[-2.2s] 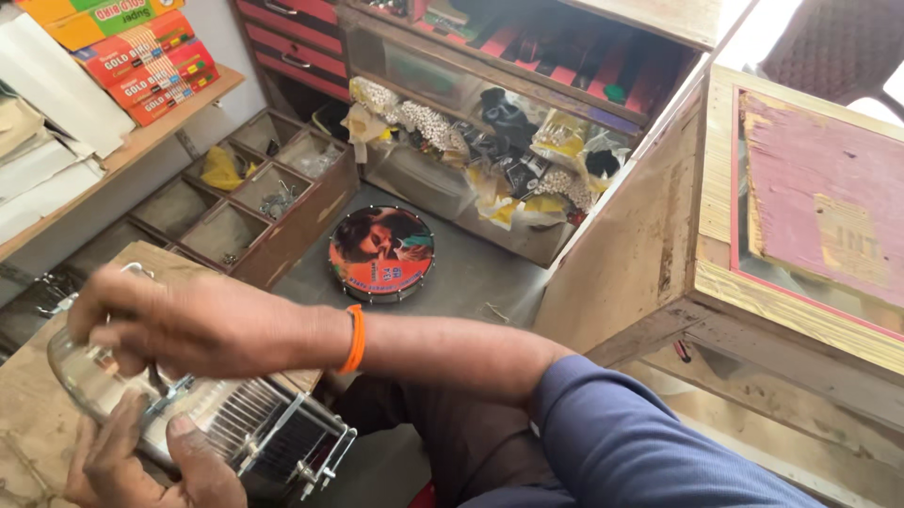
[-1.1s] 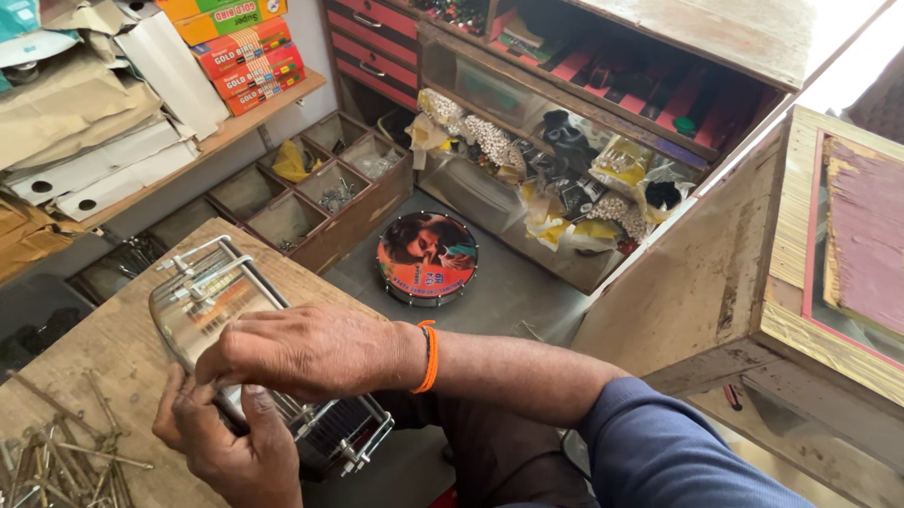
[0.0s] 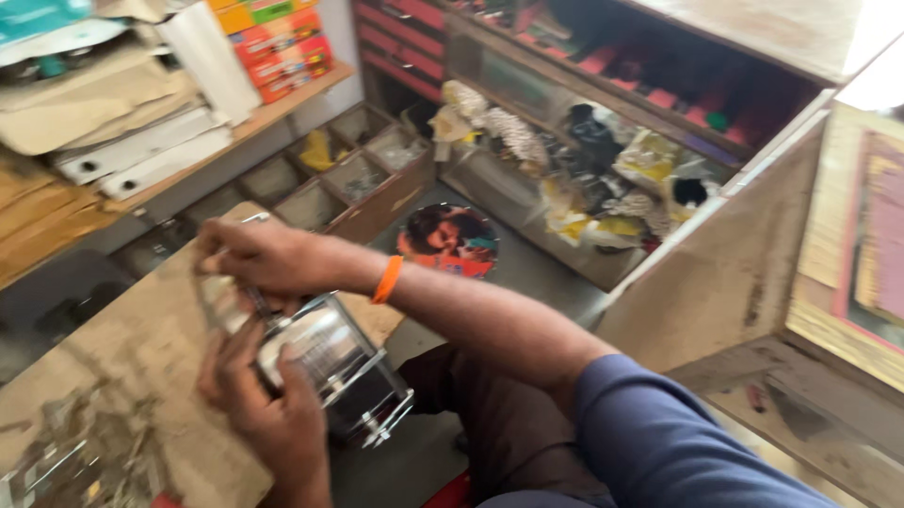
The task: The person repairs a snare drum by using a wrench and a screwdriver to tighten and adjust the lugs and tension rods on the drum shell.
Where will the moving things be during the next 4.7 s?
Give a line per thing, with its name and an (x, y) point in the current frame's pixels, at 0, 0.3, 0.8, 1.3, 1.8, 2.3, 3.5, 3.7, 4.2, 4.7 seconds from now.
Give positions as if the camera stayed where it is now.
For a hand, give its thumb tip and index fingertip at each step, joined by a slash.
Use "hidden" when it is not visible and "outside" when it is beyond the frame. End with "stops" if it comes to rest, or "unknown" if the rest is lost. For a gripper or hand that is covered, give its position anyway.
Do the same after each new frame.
chrome snare drum: (304, 346) (283, 326) (278, 323) (284, 317) (291, 324) (312, 325) (309, 318) stops
small metal wrench: (251, 294) (286, 263) (279, 309) (274, 264) (419, 321) hidden hidden hidden hidden hidden
left hand: (286, 345)/(259, 326) (289, 333)/(265, 313) (296, 323)/(272, 304) (298, 318)/(273, 296) (290, 323)/(267, 303) (299, 325)/(278, 316) (274, 328)/(264, 321) (279, 329)/(266, 324) (287, 330)/(272, 319) (355, 415)/(322, 388)
right hand: (201, 267)/(197, 267) (275, 229)/(266, 225) (293, 307)/(278, 298) (249, 215)/(244, 215) (406, 297)/(404, 297) (395, 397)/(415, 368) (398, 402)/(423, 375) (398, 403)/(425, 377) (400, 405)/(425, 381) (397, 398)/(422, 372)

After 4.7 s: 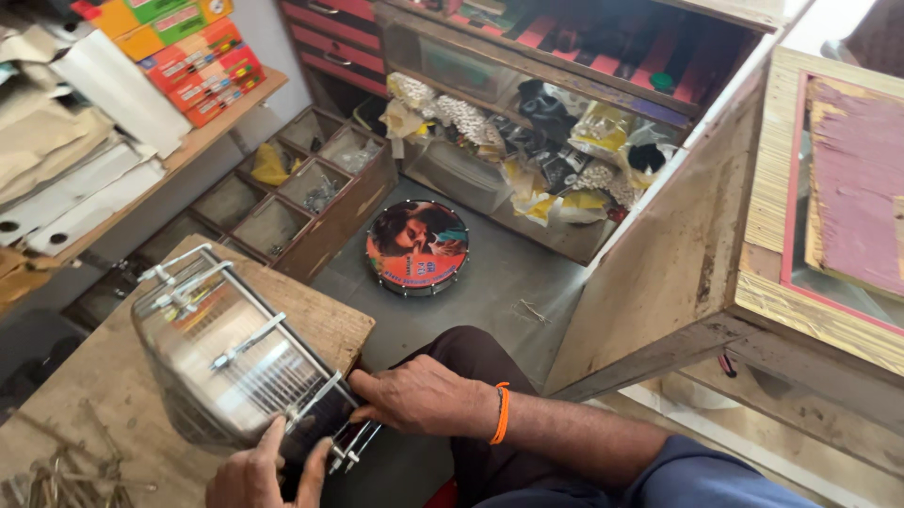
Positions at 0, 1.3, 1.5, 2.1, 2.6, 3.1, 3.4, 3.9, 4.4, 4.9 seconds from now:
chrome snare drum: (247, 360) (261, 378) (254, 371) (257, 373) (255, 384) (233, 376) (230, 371) (210, 375) (216, 380) (218, 377)
small metal wrench: hidden hidden hidden hidden (393, 345) (292, 356) (283, 384) (236, 359) (242, 344) (266, 400)
left hand: (320, 446)/(280, 425) (262, 375)/(229, 377) (254, 380)/(223, 371) (320, 404)/(214, 375) (306, 415)/(217, 390) (305, 392)/(210, 372) (311, 383)/(213, 368) (312, 386)/(222, 368) stops
right hand: (354, 425)/(378, 393) (354, 433)/(379, 407) (352, 427)/(377, 400) (360, 434)/(382, 401) (382, 353)/(382, 335) (311, 345)/(306, 337) (294, 365)/(279, 372) (241, 337)/(238, 319) (246, 304)/(241, 299) (292, 429)/(264, 432)

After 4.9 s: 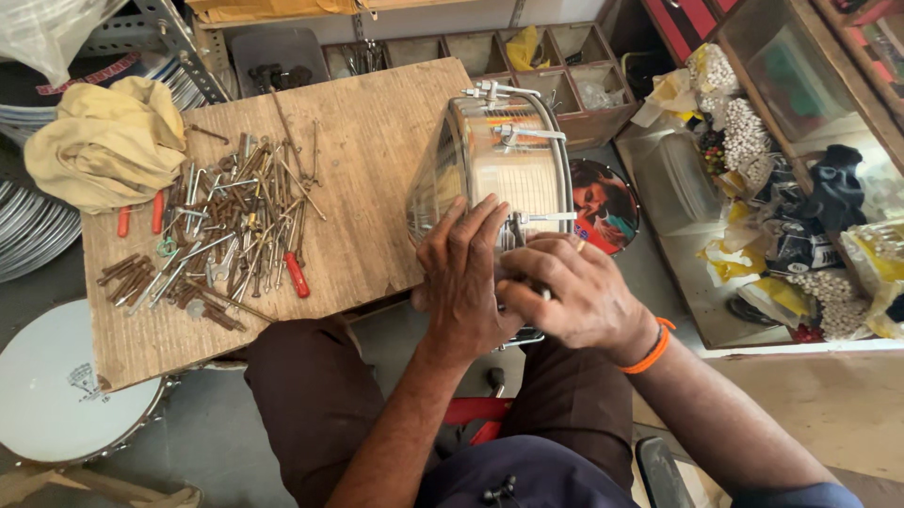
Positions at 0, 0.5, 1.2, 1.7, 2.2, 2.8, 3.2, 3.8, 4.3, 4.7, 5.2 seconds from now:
chrome snare drum: (494, 209) (495, 215) (493, 209) (492, 215) (493, 217) (496, 220) (476, 237) (466, 245) (468, 243) (476, 240) (498, 228)
small metal wrench: (525, 261) (527, 186) (518, 249) (517, 259) (570, 175) hidden hidden hidden hidden hidden hidden
left hand: (532, 280)/(500, 206) (528, 278)/(500, 206) (540, 283)/(498, 207) (526, 276)/(498, 209) (529, 281)/(498, 210) (540, 278)/(502, 200) (476, 264)/(471, 243) (454, 286)/(450, 278) (494, 382)/(489, 343) (504, 336)/(505, 321) (509, 220)/(502, 205)
right hand: (520, 300)/(511, 285) (527, 143)/(525, 140) (520, 292)/(513, 275) (515, 311)/(495, 303) (571, 134)/(566, 127) (525, 349)/(556, 330) (513, 352)/(538, 347) (515, 363)/(540, 361) (513, 361)/(538, 360) (520, 346)/(544, 347) (529, 280)/(556, 282)

